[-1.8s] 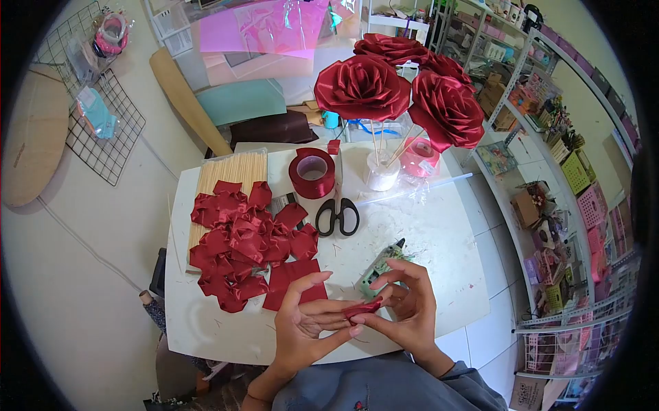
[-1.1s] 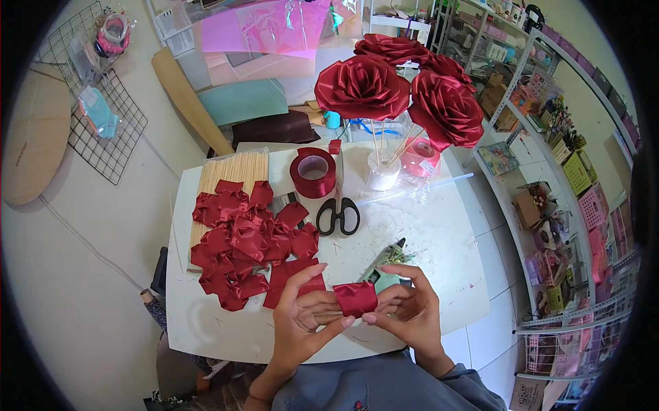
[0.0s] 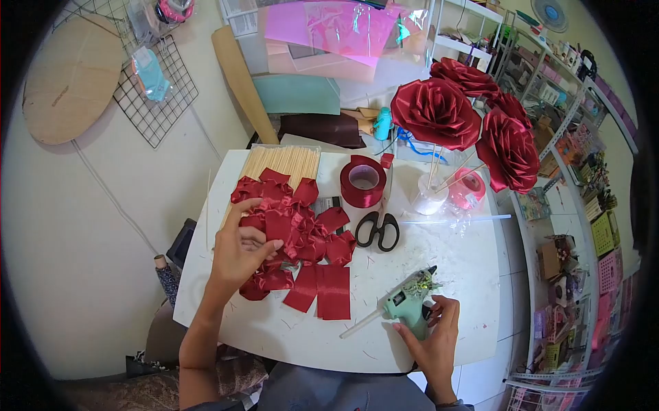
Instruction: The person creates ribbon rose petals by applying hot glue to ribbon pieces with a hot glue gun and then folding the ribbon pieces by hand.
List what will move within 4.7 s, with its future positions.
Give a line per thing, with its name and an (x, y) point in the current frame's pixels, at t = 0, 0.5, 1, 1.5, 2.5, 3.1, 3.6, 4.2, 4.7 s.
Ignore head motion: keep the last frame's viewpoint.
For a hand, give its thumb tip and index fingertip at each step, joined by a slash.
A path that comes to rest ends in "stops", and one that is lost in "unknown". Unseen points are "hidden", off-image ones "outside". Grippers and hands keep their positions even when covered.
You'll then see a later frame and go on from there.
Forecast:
mint green hot glue gun: (409, 300) (410, 300) (431, 308) (454, 309) (439, 315) (414, 324) (413, 326) (424, 326) (399, 332)
folded red ribbon petal: (272, 226) (272, 214) (278, 214) hidden hidden hidden hidden hidden hidden
red satin ribbon piece: (334, 292) (334, 292) (334, 292) (334, 292) (340, 285) (372, 303) (369, 295) (364, 287) (352, 278)
left hand: (279, 244)/(264, 209) (276, 229)/(260, 198) (273, 231)/(267, 219) (284, 280)/(259, 243) (319, 279)/(315, 265) (361, 305)/(361, 283) unknown
right hand: (398, 327)/(435, 300) (408, 329)/(431, 305) (420, 339)/(430, 309) (426, 332)/(428, 316) (412, 333)/(413, 319) (390, 340)/(398, 326) (388, 340)/(398, 329) (400, 339)/(404, 325) (378, 348)/(391, 336)

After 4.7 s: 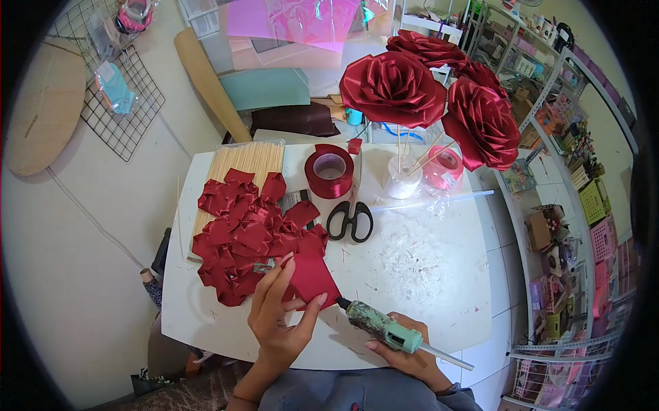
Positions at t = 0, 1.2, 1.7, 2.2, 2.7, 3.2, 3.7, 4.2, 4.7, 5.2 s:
mint green hot glue gun: (382, 327) (389, 293) stops
red satin ribbon piece: (313, 281) (370, 326) (366, 336) (362, 342) (358, 343) (359, 340) (359, 340) (350, 330) (356, 328) (355, 318)
left hand: (319, 297)/(291, 260) (364, 336)/(366, 290) (364, 347)/(368, 299) (359, 339)/(365, 309) (354, 332)/(365, 311) (356, 340)/(367, 310) unknown
right hand: (361, 345)/(374, 332) (397, 322)/(407, 295) (390, 331)/(385, 321) (388, 336)/(377, 329) (380, 336)/(401, 285) (371, 324)/(384, 279) (369, 324)/(380, 282) (375, 357)/(372, 339) (365, 362)/(366, 342) (361, 344)/(378, 318)

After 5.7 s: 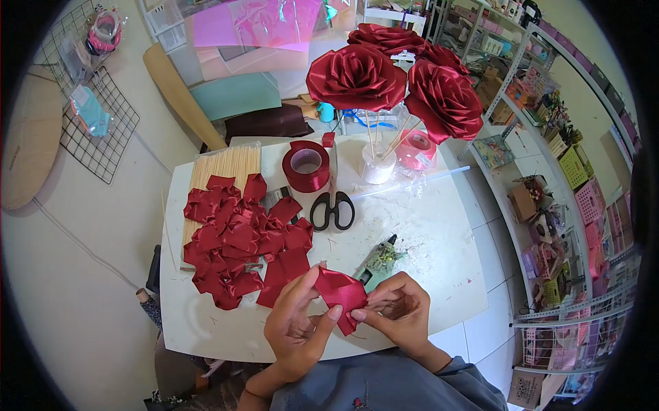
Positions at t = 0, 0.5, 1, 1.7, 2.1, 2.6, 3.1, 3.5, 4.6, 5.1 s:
mint green hot glue gun: (378, 264) (378, 264) (378, 264) (378, 264) (378, 264) (378, 264) (378, 264) (406, 271) (374, 302) (380, 311)
red satin ribbon piece: (342, 297) (340, 295) (339, 294) (335, 315) (335, 313) (365, 301) (333, 286) (310, 284) (315, 283) (304, 281)
left hand: (337, 309)/(313, 266) (339, 310)/(309, 268) (340, 308)/(304, 267) (315, 299)/(263, 265) (310, 296)/(261, 276) (352, 333)/(326, 274) (325, 300)/(323, 276) (309, 290)/(295, 266) (320, 296)/(312, 264) (307, 291)/(287, 260)
right hand: (356, 315)/(371, 295) (355, 316)/(372, 297) (346, 311)/(343, 316) (342, 324)/(349, 332) (345, 320)/(350, 329) (381, 290)/(383, 283) (379, 303)/(409, 267) (399, 299)/(398, 275) (362, 323)/(367, 308) (369, 331)/(376, 316)

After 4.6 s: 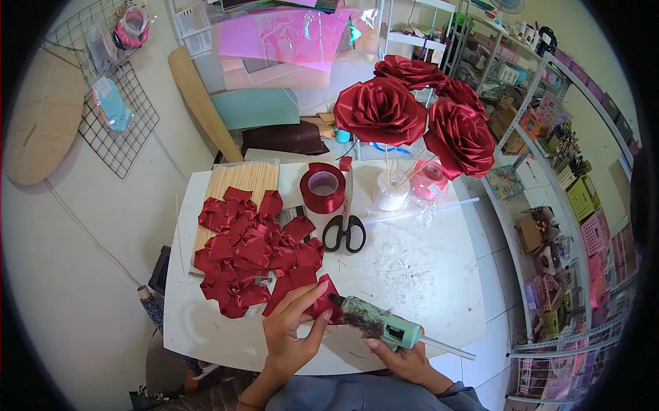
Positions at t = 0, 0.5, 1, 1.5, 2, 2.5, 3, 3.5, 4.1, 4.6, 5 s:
mint green hot glue gun: (379, 323) (383, 331) (393, 308) (385, 294) stops
red satin ribbon piece: (323, 301) (314, 298) (316, 302) (325, 312) (349, 331) (348, 328) (349, 325) (348, 325) (354, 331) (347, 334) (349, 339)
left hand: (327, 313)/(323, 283) (315, 308)/(300, 277) (315, 310)/(297, 278) (328, 329)/(312, 279) (351, 353)/(349, 304) (351, 354)/(346, 311) (354, 347)/(350, 300) (351, 347)/(348, 299) (343, 340)/(335, 296) (334, 325)/(343, 316) (340, 328)/(349, 324)
right hand: (365, 342)/(370, 328) (370, 350)/(378, 337) (381, 327)/(392, 312) (389, 328)/(404, 297) (364, 360)/(367, 354) (361, 348)/(378, 322) (362, 345)/(382, 315) (361, 351)/(369, 299) (359, 348)/(365, 309) (368, 334)/(365, 304) (359, 325)/(358, 316)

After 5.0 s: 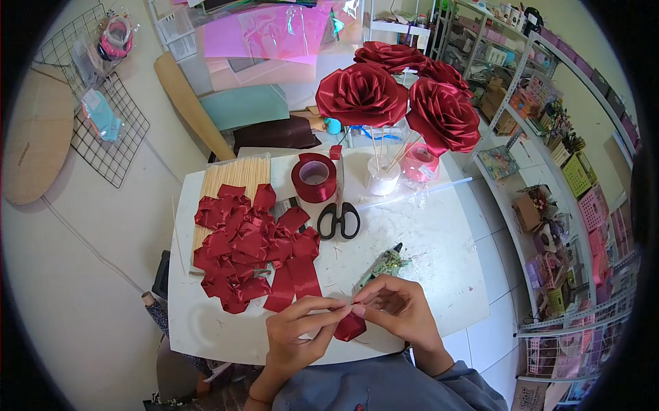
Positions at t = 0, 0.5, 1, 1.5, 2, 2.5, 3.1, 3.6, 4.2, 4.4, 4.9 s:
mint green hot glue gun: (381, 269) (381, 269) (381, 269) (381, 269) (381, 269) (387, 276) (408, 285) (406, 289) (387, 296) stops
red satin ribbon piece: (349, 324) (352, 322) (352, 324) (352, 321) (228, 247) hidden hidden hidden hidden hidden hidden
red satin ribbon piece: (304, 278) (304, 278) (304, 278) (304, 278) (304, 278) (304, 278) (301, 279) (314, 293) (330, 291) (330, 293) (331, 296)
left hand: (339, 314)/(348, 308) (343, 311)/(330, 288) (346, 314)/(327, 286) (346, 310)/(324, 283) (244, 252)/(242, 242) (242, 283)/(238, 279) (309, 293)/(291, 271) (309, 296)/(302, 285) (325, 298)/(321, 283) (328, 302)/(324, 284) (331, 304)/(327, 289)
right hand: (357, 309)/(356, 300) (355, 307)/(360, 286) (357, 309)/(366, 286) (358, 307)/(369, 281) (379, 310)/(404, 280) (392, 309)/(401, 282) (390, 312)/(392, 299) (384, 316)/(386, 300) (372, 322)/(372, 307) stops

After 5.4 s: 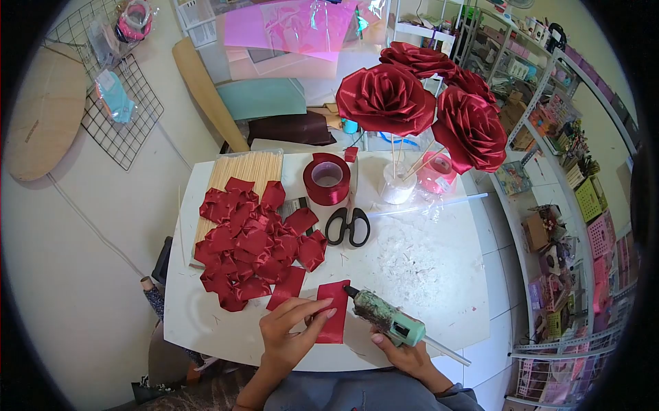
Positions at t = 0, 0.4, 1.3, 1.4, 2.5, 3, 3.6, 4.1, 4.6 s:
mint green hot glue gun: (387, 319) (400, 314) (370, 327) (370, 328) (379, 290) stops
red satin ribbon piece: (332, 311) (324, 301) (309, 284) (308, 283) (362, 321) (356, 330) (351, 336) (348, 339) (344, 333)
left hand: (330, 314)/(327, 301) (322, 301)/(318, 288) (313, 299)/(304, 278) (313, 299)/(304, 279) (353, 333)/(351, 297) (355, 335)/(355, 297) (352, 332)/(355, 300) (346, 326)/(353, 303) (342, 318)/(352, 300)
right hand: (367, 337)/(373, 321) (379, 333)/(380, 319) (357, 347)/(364, 332) (357, 346)/(364, 331) (382, 318)/(394, 290) (379, 321)/(374, 309) (380, 335)/(368, 319) (377, 337)/(362, 318) (378, 328)/(422, 267)

